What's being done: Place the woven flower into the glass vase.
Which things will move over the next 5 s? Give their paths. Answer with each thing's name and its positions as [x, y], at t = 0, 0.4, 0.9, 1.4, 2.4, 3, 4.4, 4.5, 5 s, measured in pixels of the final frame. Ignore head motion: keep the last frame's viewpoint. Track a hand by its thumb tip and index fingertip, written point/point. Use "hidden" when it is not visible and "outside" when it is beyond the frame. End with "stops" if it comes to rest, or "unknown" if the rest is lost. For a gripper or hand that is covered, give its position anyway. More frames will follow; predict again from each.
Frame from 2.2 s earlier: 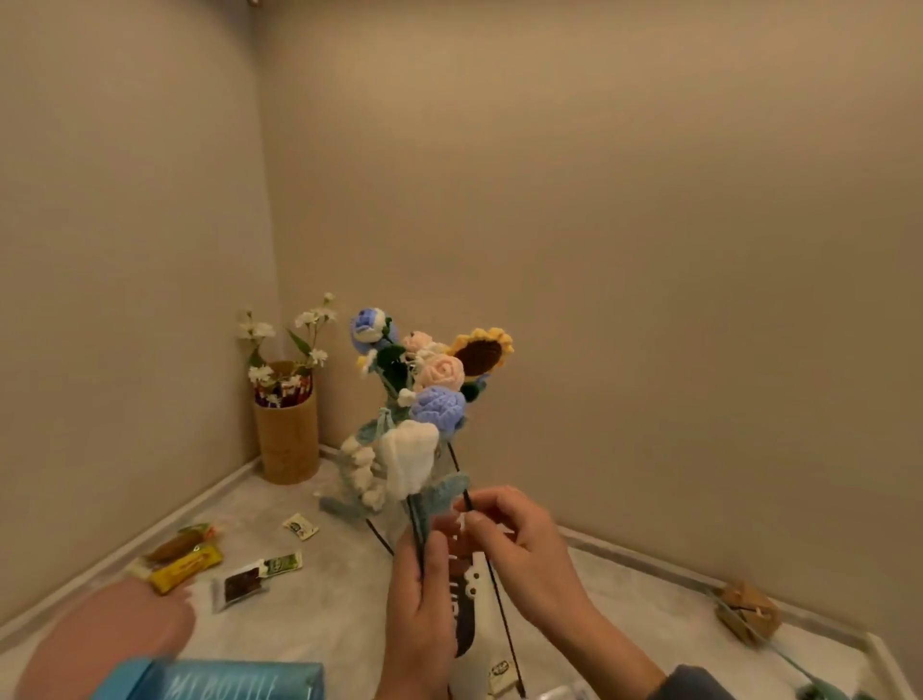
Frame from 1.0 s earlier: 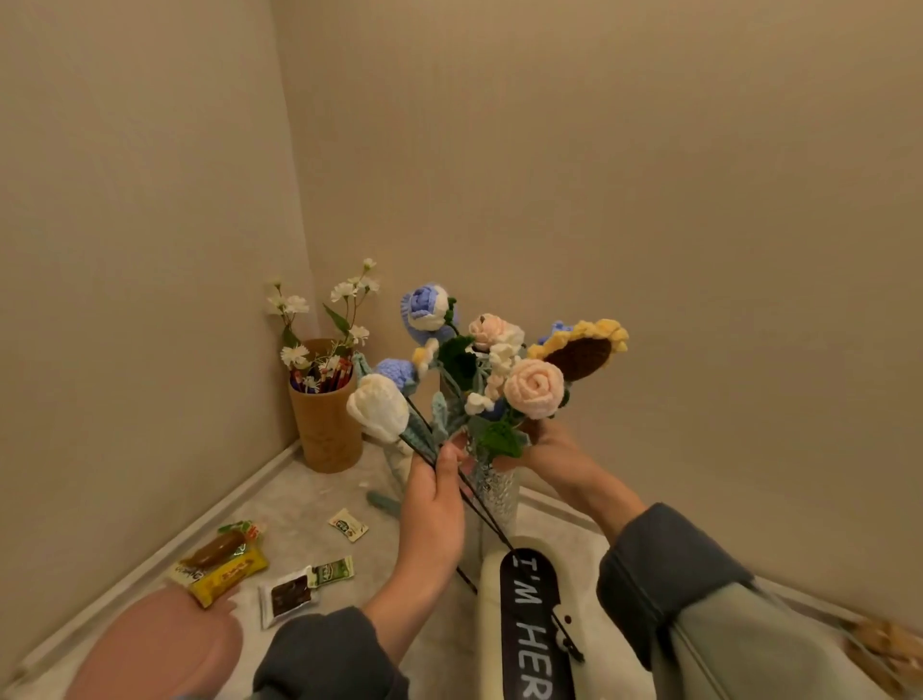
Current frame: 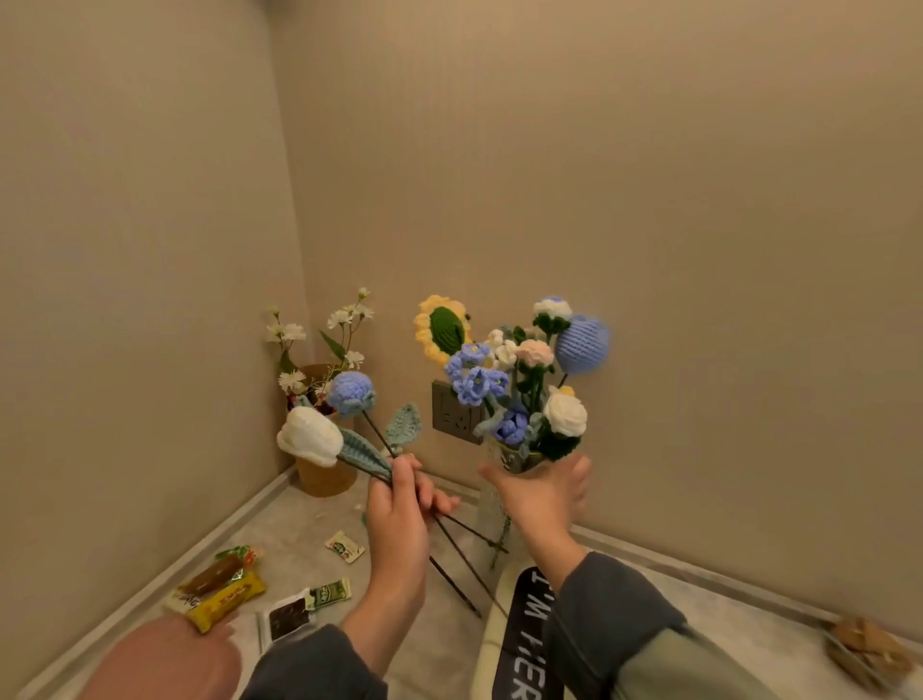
white crocheted tulip: [313, 437] [385, 392] [543, 303] [474, 167] [526, 355] [512, 386] [492, 386] stops
blue crocheted rose: [350, 393] [443, 349] [611, 274] [784, 29] [626, 230] [602, 328] [538, 344] stops
left hand: [397, 456]/[421, 468] [455, 458]/[482, 458] [572, 385]/[600, 392] [519, 259]/[546, 265] [540, 392]/[543, 380] [545, 416]/[524, 418] [348, 492]/[358, 494] [355, 497]/[365, 501] [380, 523]/[378, 534]
right hand: [477, 461]/[556, 446] [556, 468]/[554, 459] [564, 376]/[553, 389] [671, 179]/[664, 166] [577, 314]/[569, 314] [551, 384]/[553, 414] [399, 519]/[406, 518] [398, 523]/[421, 520] [413, 551]/[413, 558]

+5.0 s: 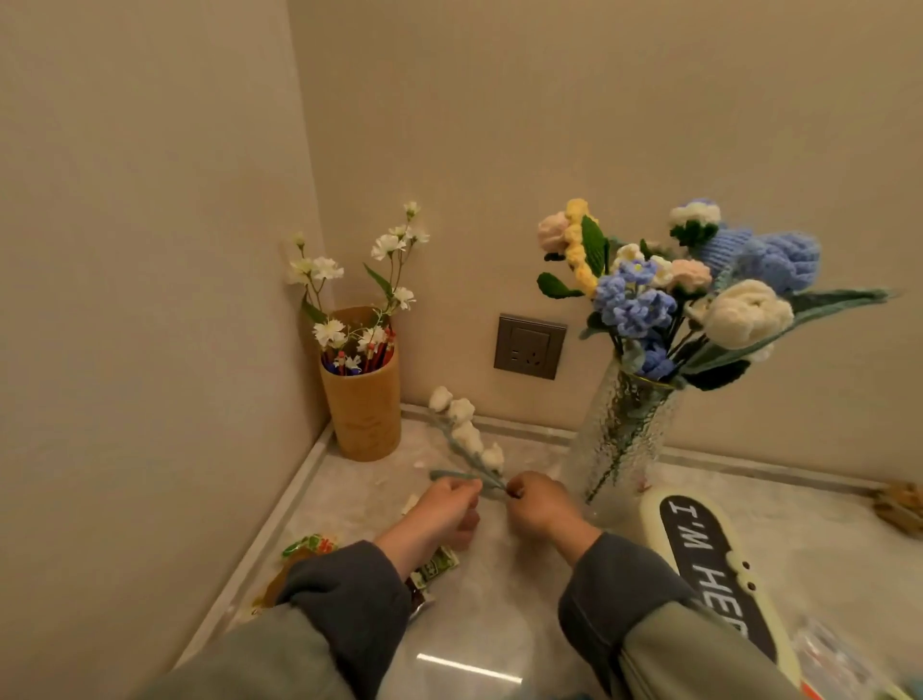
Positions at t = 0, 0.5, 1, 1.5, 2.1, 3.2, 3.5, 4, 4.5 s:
white crocheted lily of the valley: [467, 437] [441, 392] [503, 328] [808, 375] outside outside outside [881, 229] [817, 344]
left hand: [479, 481]/[483, 494] [446, 414]/[439, 408] [478, 375]/[499, 365] [747, 474]/[756, 451] [754, 417]/[710, 387] [666, 337]/[608, 301] [680, 313]/[631, 276] [677, 329]/[624, 293] [684, 350]/[635, 324]
right hand: [509, 501]/[505, 507] [463, 468]/[443, 467] [504, 419]/[521, 423] [748, 495]/[716, 441] [909, 366]/outside [900, 243]/outside outside [774, 260]/[775, 260] [716, 352]/[742, 346]

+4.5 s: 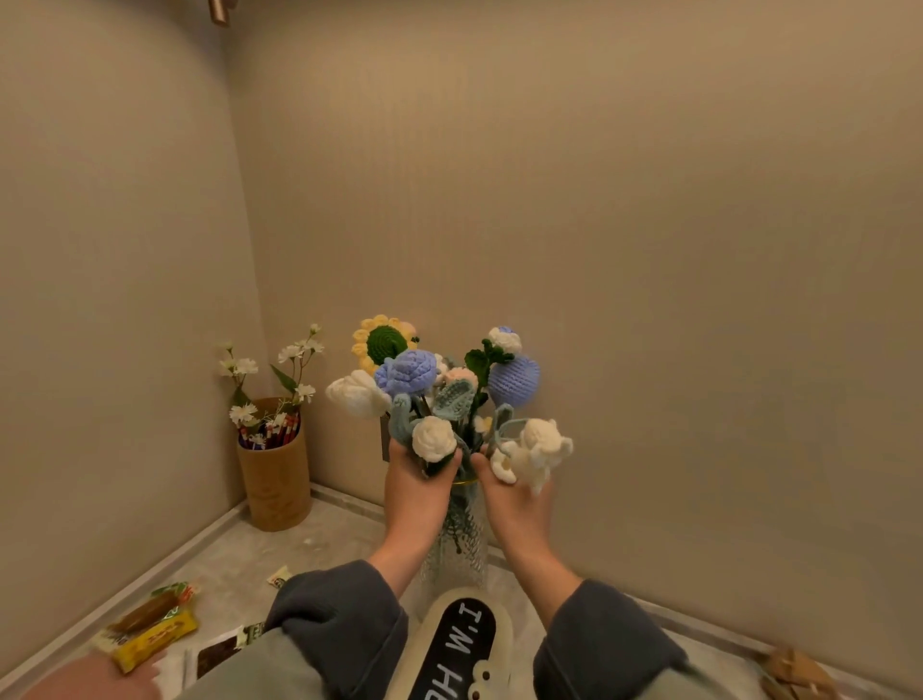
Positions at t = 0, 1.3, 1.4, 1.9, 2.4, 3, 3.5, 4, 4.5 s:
white crocheted lily of the valley: [529, 452] [506, 470] stops
green crocheted eucalyptus sprig: outside outside outside outside outside [671, 520] [563, 446] [638, 240] [501, 343]
left hand: [460, 450]/[428, 425] outside/[648, 682] outside outside [790, 687]/[746, 637] [581, 650]/[599, 638] [453, 609]/[472, 580] [467, 469]/[468, 423] [451, 465]/[444, 407]
right hand: [476, 453]/[486, 450] outside outside outside outside [610, 609]/[637, 523] [507, 529]/[545, 458] [583, 278]/[599, 272] [483, 383]/[484, 369]

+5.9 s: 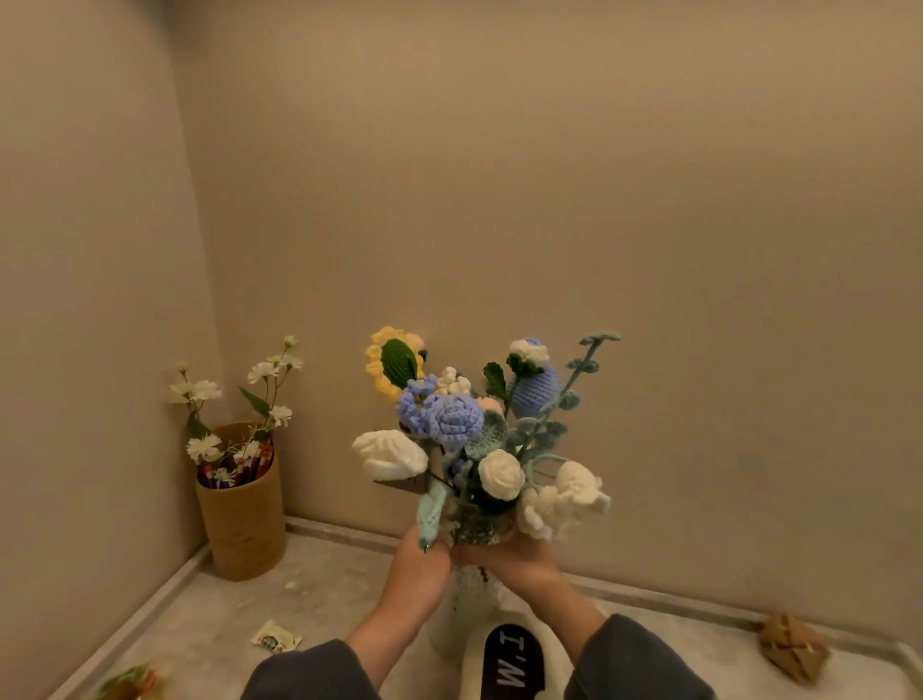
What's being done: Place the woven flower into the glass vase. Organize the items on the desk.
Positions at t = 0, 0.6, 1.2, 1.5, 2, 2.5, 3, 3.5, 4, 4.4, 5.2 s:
glass vase with crocheted flowers: [469, 577] [630, 547] outside outside outside outside outside stops
wooden polyhedron puzzle: [793, 647] [793, 647] [793, 647] [793, 647] [793, 647] [793, 647] [801, 649] [809, 652] [769, 637] outside outside
left hand: [443, 542]/[450, 505] [610, 495]/[616, 449] outside outside outside/[922, 601] outside/[914, 587] [908, 666]/[881, 598] [776, 667]/[759, 627] [719, 665]/[702, 642] [740, 680]/[719, 656] [559, 686]/[550, 634]
right hand: [442, 551]/[469, 515] [640, 517]/[646, 463] outside outside outside outside outside [825, 691]/[811, 633] [773, 659]/[759, 623] outside/[773, 677] outside/[591, 688]

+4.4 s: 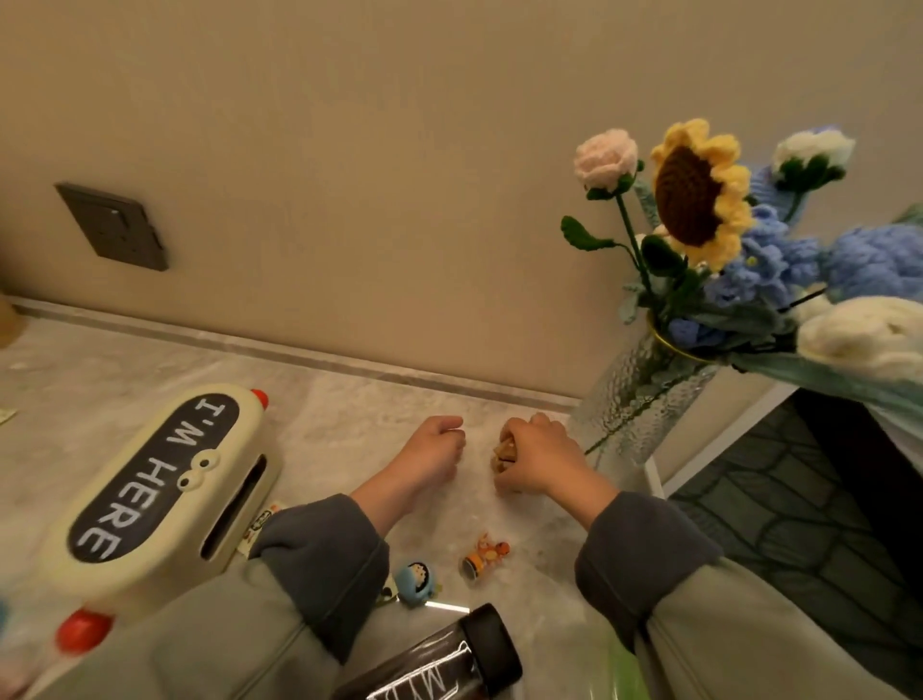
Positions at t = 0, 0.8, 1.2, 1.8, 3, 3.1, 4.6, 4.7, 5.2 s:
cream "I'M HERE" tissue box: [166, 494] [166, 494] [140, 481] [145, 401] [202, 358] stops
gray bottle with black cap: [440, 664] [440, 664] hidden hidden hidden hidden [511, 647] [567, 629] [561, 577]
green plastic bottle: [617, 668] [617, 668] [617, 668] [617, 668] [617, 668] [617, 668] [617, 668] [642, 687] [633, 610]
left hand: [460, 438]/[460, 422] [169, 439]/[174, 393] [96, 424]/[95, 404] [58, 402]/[78, 370] [99, 351]/[114, 321] [149, 364]/[162, 340] [574, 622]/[567, 543] [620, 627]/[591, 516] [592, 573]/[562, 462]
right hand: [495, 473]/[503, 437] [243, 484]/[274, 445] [144, 463]/[202, 417] [140, 428]/[129, 367] [202, 370]/[246, 301] [242, 379]/[289, 320] [610, 640]/[653, 573] [623, 676]/[669, 598] outside/[680, 620]

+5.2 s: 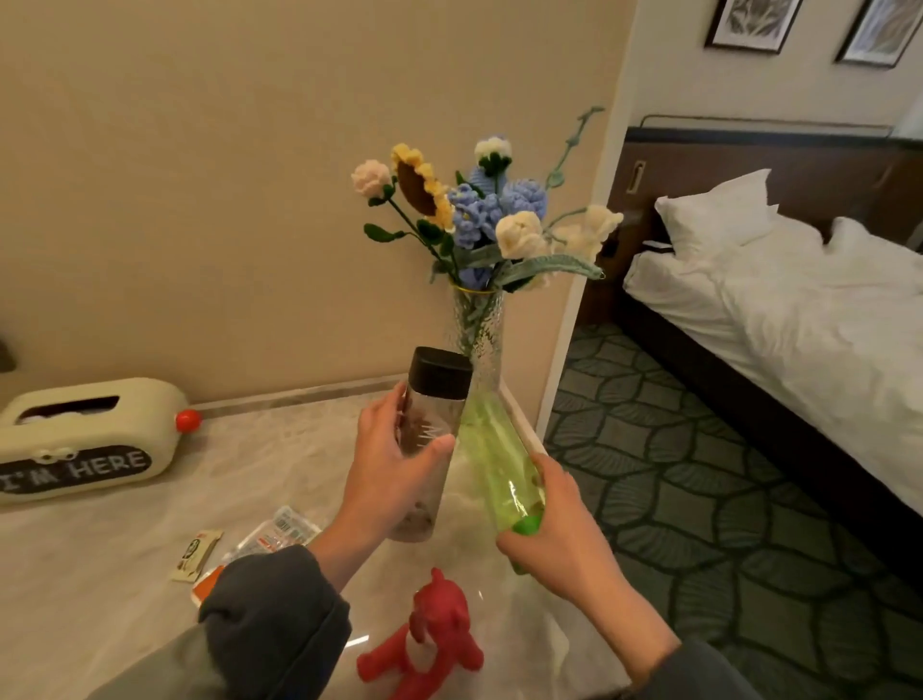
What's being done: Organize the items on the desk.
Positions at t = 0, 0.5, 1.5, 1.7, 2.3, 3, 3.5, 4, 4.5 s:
gray bottle with black cap: [427, 440] [315, 380] [326, 357] [345, 354] [370, 343] [366, 340] [366, 340] hidden hidden
green plastic bottle: [503, 469] [390, 359] [378, 358] [390, 354] [407, 353] [416, 332] [416, 332] hidden hidden
left hand: [449, 434]/[410, 376] [341, 371]/[289, 331] [343, 358]/[305, 328] [360, 356]/[325, 325] [386, 346]/[351, 316] [310, 373]/[287, 348] [20, 508]/outside outside outside
right hand: [499, 538]/[521, 450] [380, 386]/[394, 330] [361, 335]/[364, 289] [380, 334]/[371, 284] [410, 320]/[384, 277] [333, 372]/[321, 311] [67, 491]/[44, 448] outside outside

